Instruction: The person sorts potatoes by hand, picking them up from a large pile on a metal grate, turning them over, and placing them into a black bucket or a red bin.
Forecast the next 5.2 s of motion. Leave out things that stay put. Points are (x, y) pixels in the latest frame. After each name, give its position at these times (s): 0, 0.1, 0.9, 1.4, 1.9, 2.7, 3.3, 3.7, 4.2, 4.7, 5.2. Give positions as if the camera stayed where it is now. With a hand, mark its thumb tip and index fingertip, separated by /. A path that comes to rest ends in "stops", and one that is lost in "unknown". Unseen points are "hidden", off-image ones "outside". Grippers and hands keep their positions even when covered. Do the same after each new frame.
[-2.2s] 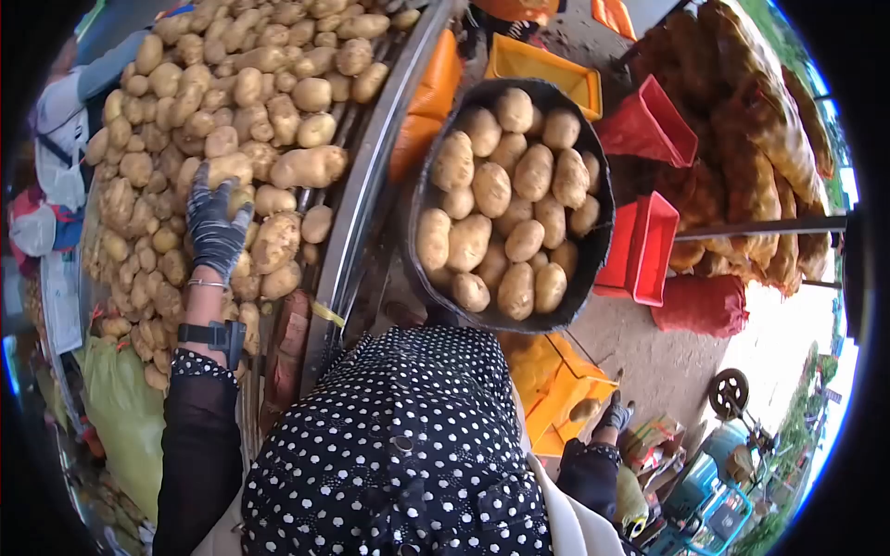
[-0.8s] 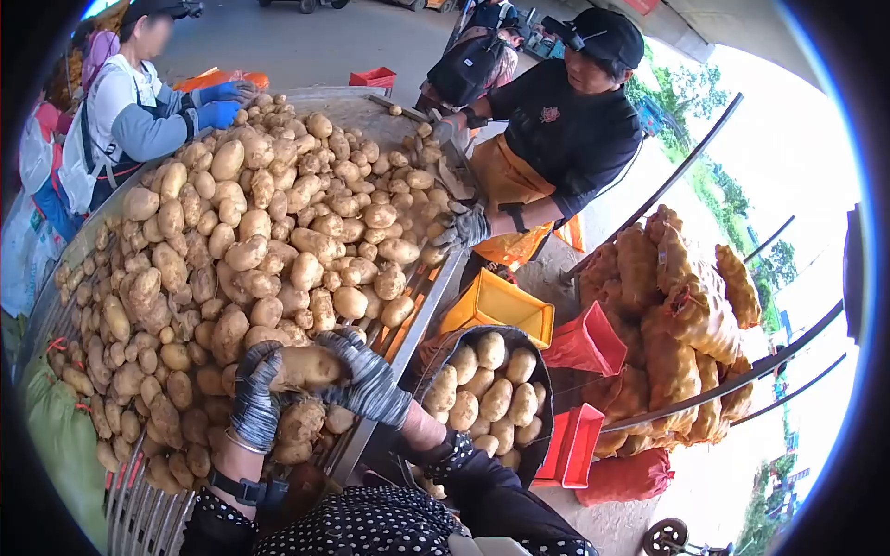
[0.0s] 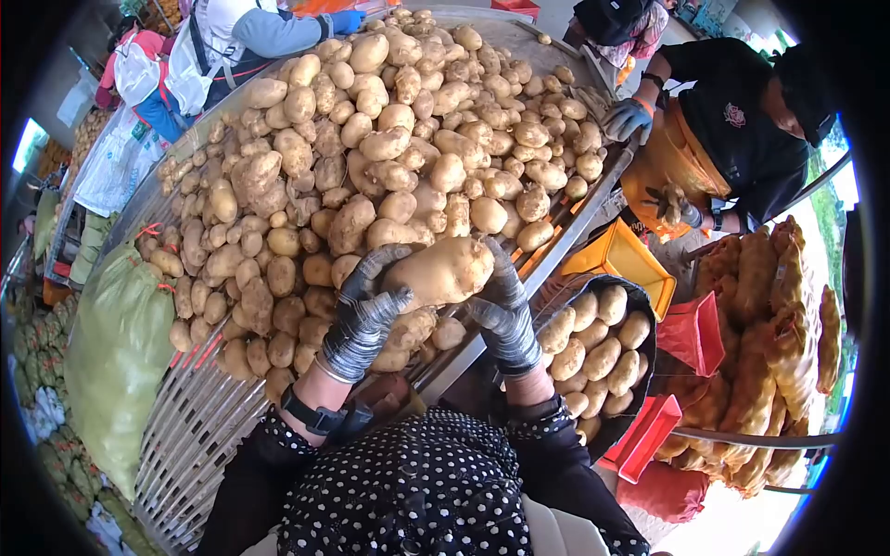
large oblong potato: (441, 271) (440, 275) (455, 305) (462, 312) (457, 325) (598, 440) hidden hidden hidden hidden hidden
large plump potato: hidden hidden (392, 239) (392, 239) (392, 239) (392, 239) (392, 239) (389, 240) (390, 236) (470, 271) (515, 301)
left hand: (409, 291)/(406, 250) (414, 300)/(401, 255) (450, 345)/(415, 270) (464, 377)/(436, 302) (416, 341)/(427, 322) (499, 400)/(507, 393) (312, 330)/(298, 307) (314, 340)/(297, 315) (314, 337)/(300, 315) (389, 301)/(390, 270) (394, 303)/(398, 266)
right hand: (467, 308)/(478, 238) (469, 314)/(478, 241) (524, 261)/(497, 256) (518, 262)/(500, 260) (513, 270)/(495, 274) (612, 449)/(616, 431) (626, 415)/(638, 410) (387, 267)/(388, 226) (386, 262)/(402, 210) (510, 266)/(465, 243) (561, 275)/(504, 264)

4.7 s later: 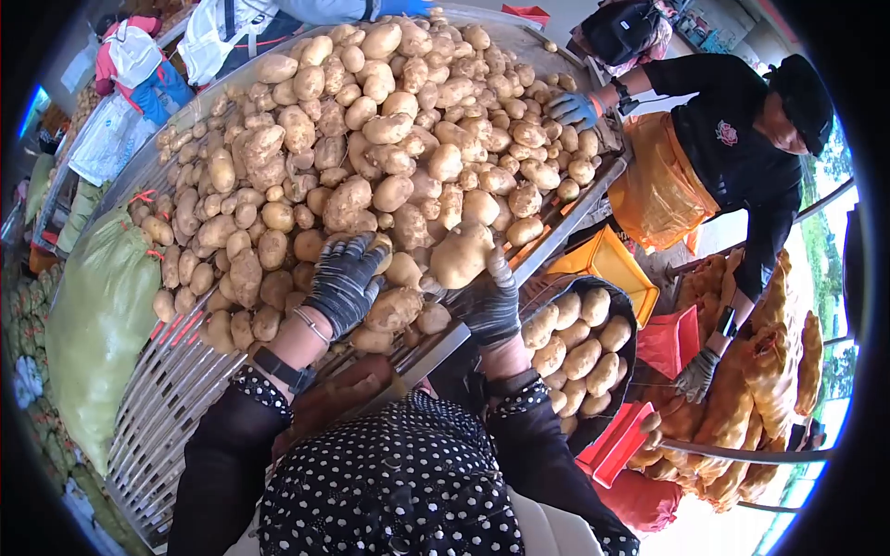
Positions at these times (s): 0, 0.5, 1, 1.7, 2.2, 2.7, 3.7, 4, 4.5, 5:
large plump potato: (462, 254) (500, 286) (435, 293) (459, 277) (440, 294) (461, 325) (517, 213) stops
small greenish potato: hidden hidden hidden hidden hidden hidden (342, 307) (346, 295) (330, 310) (314, 314)
handful of small potatoes: hidden hidden hidden hidden hidden hidden hidden (445, 270) (398, 305) (438, 211)
left hand: (379, 280)/(382, 249) (383, 283)/(390, 247) (436, 255)/(433, 256) (447, 263)/(441, 242) (433, 298)/(431, 258) (375, 290)/(373, 269) (344, 325)/(341, 289) (350, 316)/(344, 274) (333, 302)/(343, 285) (312, 297)/(328, 290)
right hand: (502, 250)/(459, 227) (550, 264)/(496, 248) (469, 263)/(429, 253) (489, 235)/(448, 235) (497, 263)/(432, 251) (513, 307)/(476, 299) (385, 272)/(385, 238) (451, 293)/(449, 251) (382, 312)/(374, 275) (435, 219)/(432, 192)

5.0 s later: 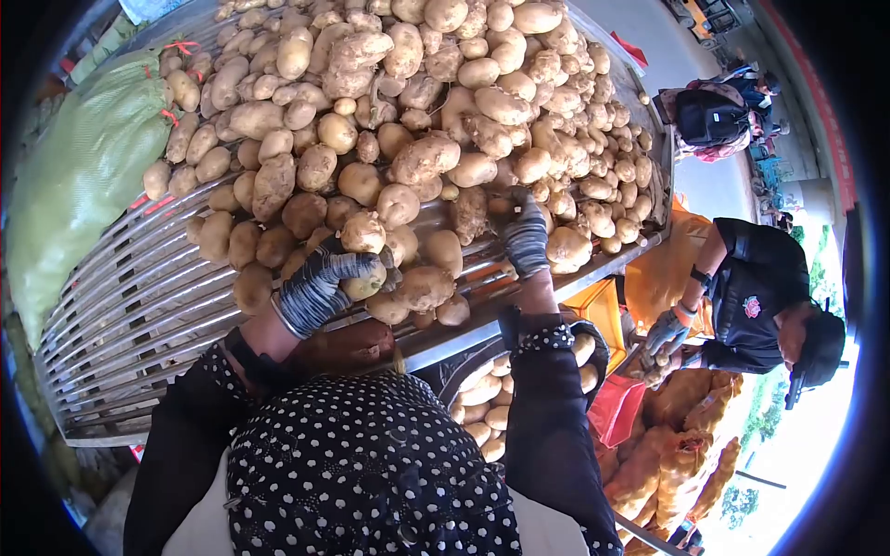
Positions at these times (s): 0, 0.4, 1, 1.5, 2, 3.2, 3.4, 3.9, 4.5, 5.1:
small greenish potato: (364, 279) (364, 273) (363, 273) (361, 274) (361, 276) (397, 264) (426, 258) hidden hidden hidden
handful of small potatoes: (503, 208) (518, 253) (465, 199) (461, 207) (467, 210) (504, 251) (487, 252) (466, 242) (484, 363) (506, 499)
left hand: (373, 260)/(389, 257) (365, 246)/(388, 247) (366, 249)/(384, 248) (363, 244)/(384, 245) (368, 260)/(381, 253) (404, 238)/(422, 235) (430, 265)/(443, 241) (440, 238)/(463, 219) (441, 363)/(463, 339) (366, 258)/(370, 218)
right hand: (497, 214)/(507, 188) (527, 237)/(522, 239) (461, 210)/(456, 199) (465, 223)/(463, 199) (473, 219)/(466, 195) (527, 250)/(512, 223) (514, 252)/(495, 223) (502, 236)/(470, 221) (510, 368)/(479, 328) (518, 509)/(516, 491)

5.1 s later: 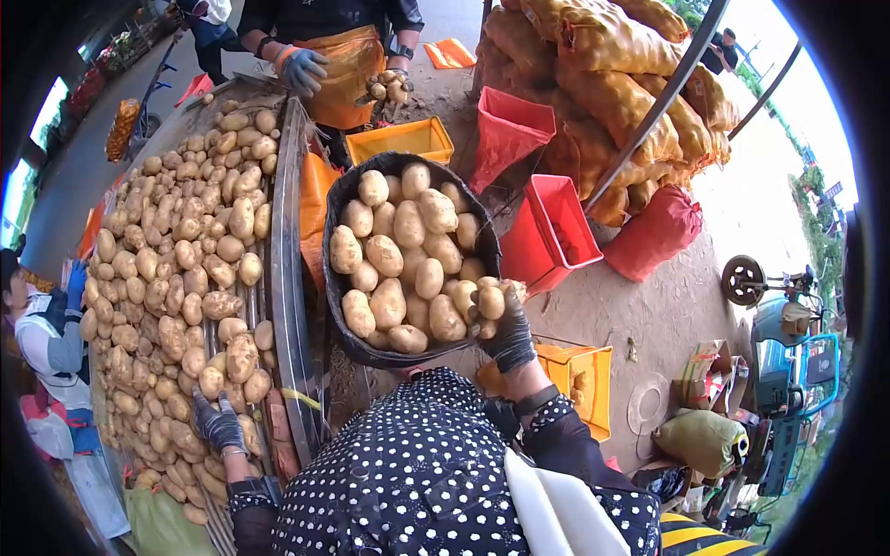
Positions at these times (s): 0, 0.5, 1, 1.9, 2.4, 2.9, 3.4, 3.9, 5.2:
handful of small potatoes: (494, 302) (624, 272) hidden hidden hidden hidden hidden hidden hidden
handful of small muddy potatoes: hidden hidden hidden hidden hidden hidden (165, 358) (194, 337) (195, 340)
left hand: (220, 393)/(193, 385) (219, 394)/(193, 386) (222, 427)/(190, 420) (238, 452)/(203, 451) (231, 451)/(207, 452) (232, 452)/(208, 453) (155, 418)/(141, 413) (157, 409)/(145, 404) (159, 412)/(151, 407)
right hand: (514, 287)/(488, 285) (639, 259)/(633, 263) (451, 164)/(458, 153) (168, 354)/(155, 346) (192, 335)/(180, 319) (168, 375)/(170, 380) (171, 353)/(159, 344) (185, 320)/(185, 323) (182, 305)/(181, 335)

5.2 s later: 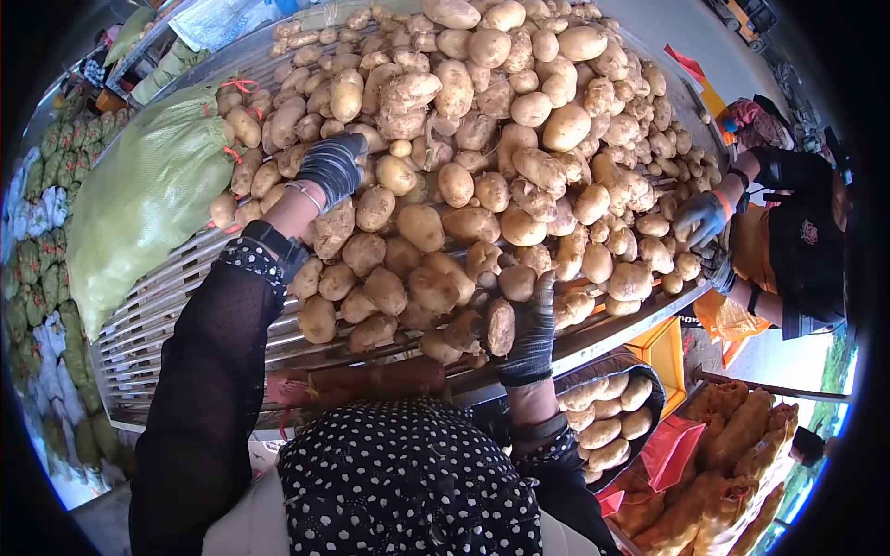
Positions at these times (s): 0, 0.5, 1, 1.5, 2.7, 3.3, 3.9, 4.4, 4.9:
handful of small muddy potatoes: (503, 296) (483, 296) (491, 294) (490, 336) (592, 532) hidden hidden hidden hidden
left hand: (356, 168)/(358, 150) (433, 227)/(443, 194) (408, 161)/(403, 138) (453, 246)/(465, 218) (429, 301)/(441, 297) (349, 317)/(341, 294) (366, 327)/(363, 281) (441, 328)/(444, 280) (462, 316)/(471, 285)
right hand: (553, 275)/(503, 257) (539, 261)/(482, 248) (545, 263)/(492, 250) (549, 290)/(489, 267) (597, 552)/(595, 536) (618, 387)/(620, 374) (567, 336)/(580, 319) (568, 333)/(580, 320) (620, 303)/(649, 274)

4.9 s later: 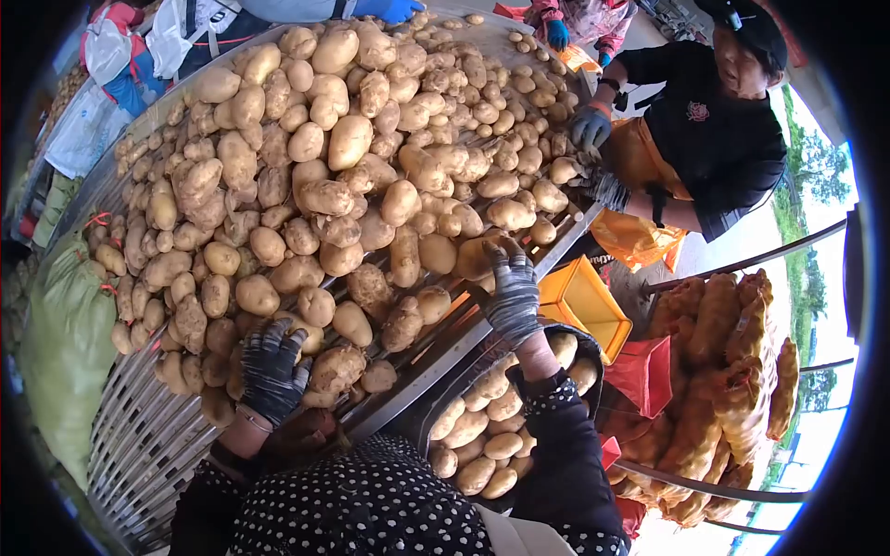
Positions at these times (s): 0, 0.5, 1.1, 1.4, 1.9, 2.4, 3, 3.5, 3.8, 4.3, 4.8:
large plump potato: (480, 256) (494, 206) (498, 184) (505, 189) (505, 189) (505, 189) hidden hidden hidden hidden hidden
long knobby potato: hidden hidden hidden (449, 208) (455, 221) (400, 359) (426, 428) (436, 449) (461, 470) (516, 511) (523, 526)
left hand: (307, 364)/(301, 334) (311, 338)/(308, 312) (301, 345)/(294, 312) (304, 347)/(295, 315) (301, 349)/(293, 320) (327, 378)/(323, 305) (392, 454)/(382, 418) (391, 464)/(401, 435) (419, 484)/(446, 471) (477, 521)/(497, 487) (458, 515)/(473, 497)
right hand: (473, 284)/(489, 243) (476, 224)/(505, 186) (505, 184)/(479, 195) (467, 216)/(470, 187) (463, 248)/(472, 207) (441, 406)/(442, 328) (465, 474)/(458, 409) (464, 497)/(477, 431) (483, 503)/(494, 449) (532, 551)/(545, 501) (548, 536)/(545, 509)

